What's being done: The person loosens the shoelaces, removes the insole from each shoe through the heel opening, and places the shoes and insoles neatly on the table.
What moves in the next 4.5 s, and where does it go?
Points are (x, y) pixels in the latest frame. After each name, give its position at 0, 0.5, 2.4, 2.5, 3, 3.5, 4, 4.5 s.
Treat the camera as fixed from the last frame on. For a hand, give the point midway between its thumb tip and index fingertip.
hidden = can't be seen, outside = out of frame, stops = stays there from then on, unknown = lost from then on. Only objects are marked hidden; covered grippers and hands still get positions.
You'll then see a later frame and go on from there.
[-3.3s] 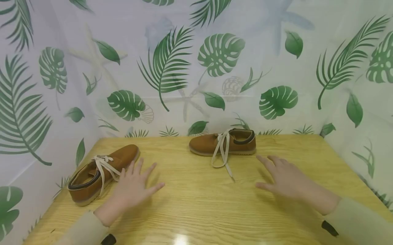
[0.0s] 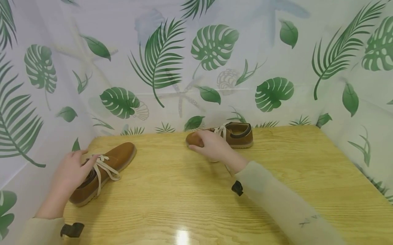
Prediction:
brown leather shoe: (101, 172) (101, 172) (101, 172) (103, 173) (112, 176) (124, 177) (139, 175) (150, 177)
cream shoelace: (103, 167) (103, 167) (103, 167) (104, 166) (115, 168) (128, 169) (141, 169) (151, 170)
left hand: (107, 150) (98, 153) (94, 168) (93, 168) (104, 168) (114, 166) (130, 165) (139, 165)
right hand: (198, 140) (191, 142) (172, 153) (172, 153) (171, 155) (174, 157) (175, 160) (184, 162)

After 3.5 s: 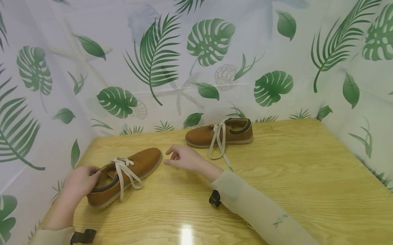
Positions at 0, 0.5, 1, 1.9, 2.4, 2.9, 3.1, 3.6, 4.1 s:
brown leather shoe: (124, 177) (138, 175) (150, 176) (168, 178) (177, 179) (188, 179) (192, 180) (200, 182) (208, 185)
cream shoelace: (125, 169) (138, 169) (149, 170) (166, 172) (175, 173) (184, 173) (188, 174) (196, 175) (203, 177)
left hand: (114, 166) (129, 165) (139, 165) (157, 165) (166, 166) (174, 164) (178, 164) (185, 164) (191, 165)
right hand: (173, 155) (175, 158) (183, 161) (202, 165) (212, 167) (222, 167) (226, 168) (233, 170) (239, 175)

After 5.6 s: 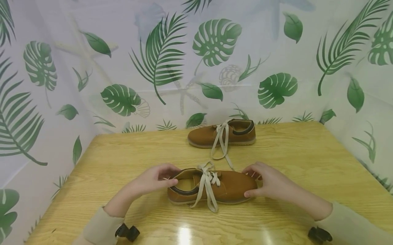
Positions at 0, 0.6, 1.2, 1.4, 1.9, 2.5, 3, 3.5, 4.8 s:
left hand: (188, 172) (190, 180) (189, 177) (190, 177) (190, 178) (185, 165) (198, 152) (209, 153) (202, 162)

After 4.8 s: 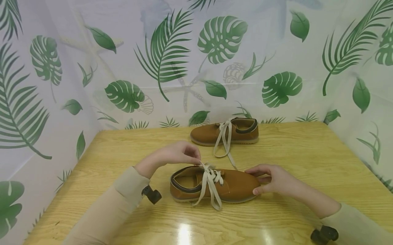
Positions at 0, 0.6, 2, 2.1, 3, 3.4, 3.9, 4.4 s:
left hand: (205, 160) (200, 153) (214, 158) (212, 159) (213, 162) (210, 157) (212, 151) (208, 149)

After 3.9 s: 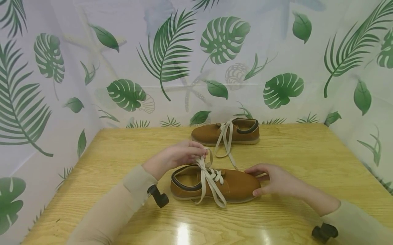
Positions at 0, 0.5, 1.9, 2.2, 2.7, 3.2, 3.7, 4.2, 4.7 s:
cream shoelace: (208, 173) (207, 172) (201, 170) (198, 167) (194, 165) (190, 163) (187, 162) (181, 162) (177, 163)
left hand: (212, 151) (209, 149) (177, 138) (167, 135) (154, 134) (142, 131) (131, 132) (116, 134) (105, 134)

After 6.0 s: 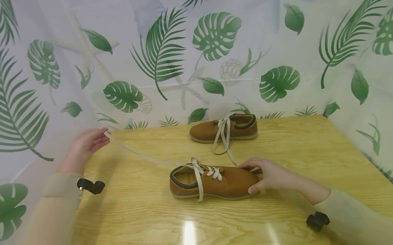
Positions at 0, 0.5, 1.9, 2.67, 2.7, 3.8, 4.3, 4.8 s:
cream shoelace: (178, 165) (181, 165) (193, 167) (193, 167) (193, 167) (197, 170) stops
left hand: (122, 130) (142, 131) (173, 138) (193, 142) (193, 143) (202, 161) stops

